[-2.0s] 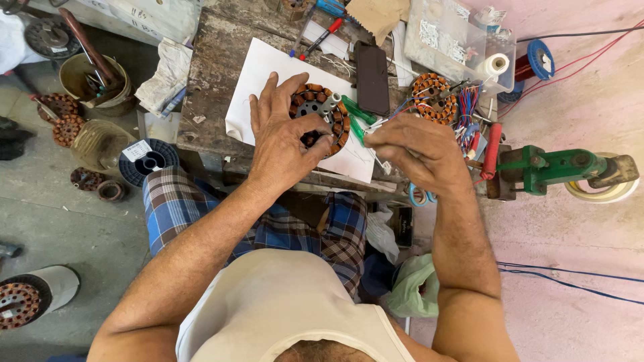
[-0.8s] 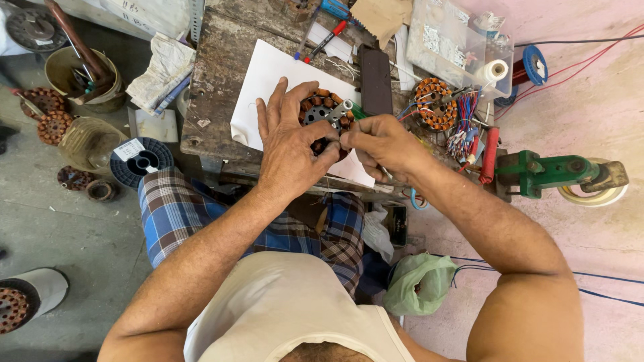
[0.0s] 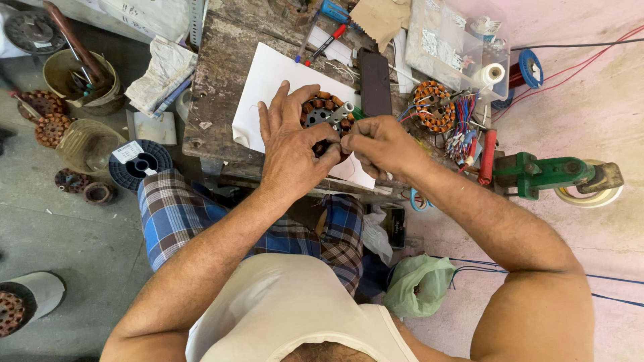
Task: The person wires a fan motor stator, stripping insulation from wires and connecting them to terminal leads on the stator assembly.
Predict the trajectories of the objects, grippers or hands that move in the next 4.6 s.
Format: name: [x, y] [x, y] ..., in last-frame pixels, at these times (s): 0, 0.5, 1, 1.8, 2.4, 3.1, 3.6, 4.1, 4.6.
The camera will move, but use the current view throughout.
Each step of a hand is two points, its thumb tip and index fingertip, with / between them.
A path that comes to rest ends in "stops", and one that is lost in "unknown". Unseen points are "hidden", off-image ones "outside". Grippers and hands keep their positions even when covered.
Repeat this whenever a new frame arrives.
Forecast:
copper-wound fan stator with grey core: [325, 124] [326, 125] [326, 124] [327, 125] [324, 125] [334, 126] [337, 132] [353, 131] [353, 131]
left hand: [337, 152]/[335, 147] [337, 154]/[334, 149] [336, 153]/[335, 149] [334, 154]/[332, 150] [335, 151]/[333, 149] [341, 155]/[333, 147] [340, 153]/[336, 147] [341, 161]/[337, 151] [371, 193]/[372, 180]
right hand: [344, 150]/[348, 146] [365, 152]/[348, 137] [354, 137]/[364, 151] [348, 137]/[360, 151] [353, 148]/[356, 143] [377, 162]/[380, 153] [355, 153]/[364, 145] [372, 159]/[380, 153] [372, 186]/[373, 171]

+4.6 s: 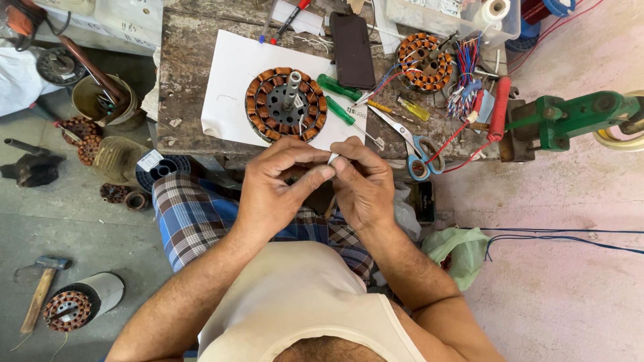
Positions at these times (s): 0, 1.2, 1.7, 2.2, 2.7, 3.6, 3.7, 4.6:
short white insulating sleeve: [333, 158] hidden hidden [374, 199] [312, 142] hidden hidden hidden
left hand: [330, 173]/[328, 158] outside outside [306, 139]/[300, 128] [304, 135]/[287, 129] [305, 133]/[291, 125] stops
right hand: [337, 163]/[337, 147] outside/[446, 355] [416, 341]/[415, 355] [382, 208]/[385, 205] [318, 145]/[328, 149] [310, 147]/[321, 147] [309, 147]/[319, 149] [304, 148]/[303, 138]

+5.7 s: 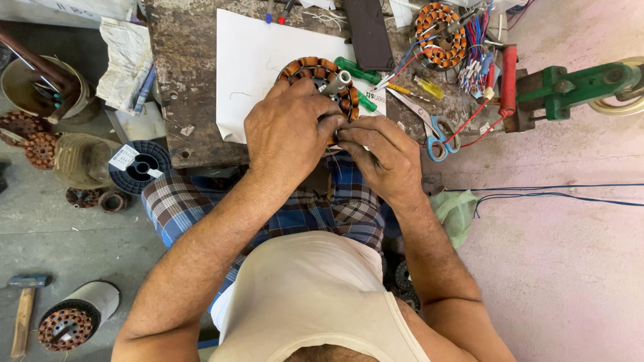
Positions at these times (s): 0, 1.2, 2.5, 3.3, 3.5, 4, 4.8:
copper-wound fan stator with grey core: [319, 96] [318, 96] [335, 99] stops
left hand: [342, 122]/[330, 112] [340, 124]/[329, 115] [298, 146]/[294, 130] [258, 123]/[251, 114] [275, 119]/[270, 110] [280, 70]/[264, 49] [358, 75]/[359, 48]
right hand: [341, 144]/[344, 134] [341, 137]/[357, 118] [332, 168]/[336, 149] [389, 126]/[392, 118] [364, 124]/[370, 120] [386, 116]/[389, 108] [341, 104]/[349, 85]

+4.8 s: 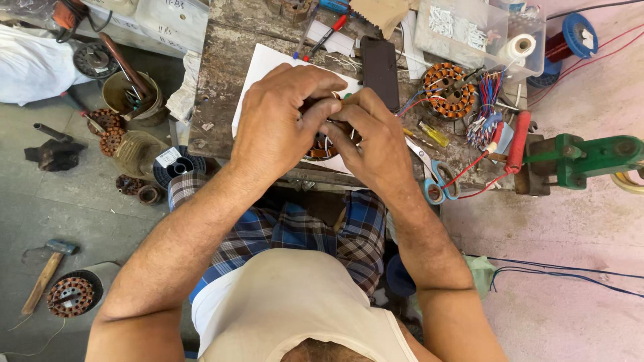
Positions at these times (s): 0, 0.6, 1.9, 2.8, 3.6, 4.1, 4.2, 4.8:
left hand: [338, 103]/[338, 81] [344, 123]/[342, 113] [349, 123]/[347, 117] [329, 128]/[335, 112] [307, 134]/[319, 112] [306, 163]/[317, 118] [308, 161]/[317, 118] [306, 159]/[313, 122]
right hand: [326, 128]/[334, 113] [346, 103]/[354, 100] [365, 102]/[371, 85] [339, 121]/[380, 61] [323, 142]/[352, 73] [328, 140]/[355, 75] [328, 142]/[355, 76] [326, 145]/[359, 78]

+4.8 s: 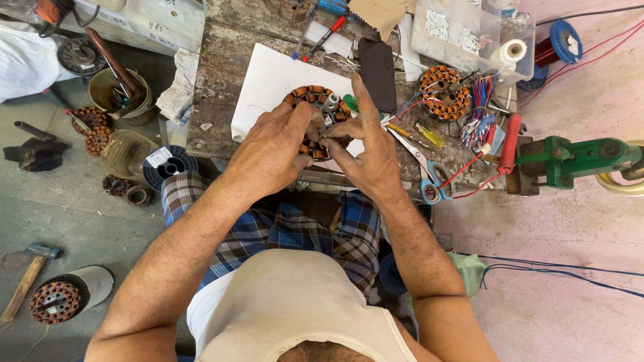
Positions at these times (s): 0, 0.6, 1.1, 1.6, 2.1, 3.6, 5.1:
left hand: [305, 159]/[313, 122] [305, 159]/[311, 116] [308, 161]/[310, 115] [329, 142]/[319, 114] [326, 117]/[322, 117] [314, 109]/[312, 102] [250, 102]/[241, 95]
right hand: [325, 145]/[359, 79] [323, 143]/[358, 70] [323, 142]/[358, 64] [330, 139]/[368, 59] [318, 139]/[356, 62] [431, 110]/[449, 79] outside

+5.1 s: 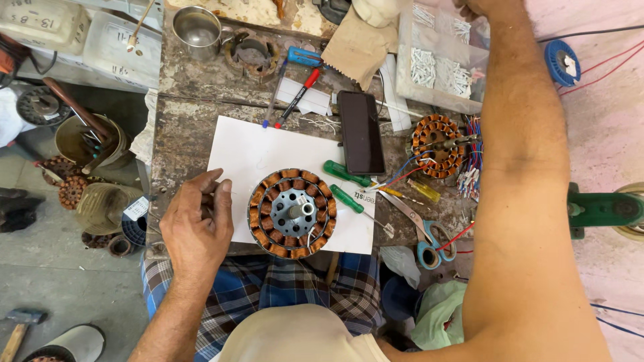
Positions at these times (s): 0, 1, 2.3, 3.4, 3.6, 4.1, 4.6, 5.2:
thin white insulating sleeve: hidden hidden [396, 262] [349, 225] [346, 226] [334, 227] hidden hidden
left hand: [228, 186]/[217, 179] [228, 186]/[217, 178] [318, 256]/[315, 241] [335, 232]/[329, 223] [336, 232]/[330, 223] [323, 232]/[315, 220] [312, 232]/[314, 216] [318, 219]/[314, 213]
right hand: [446, 4]/[450, 7] [457, 37]/[458, 29] [419, 259]/[422, 254] [352, 229]/[357, 217] [348, 229]/[353, 217] [334, 227]/[339, 212] [311, 225]/[347, 163] [299, 232]/[337, 169]

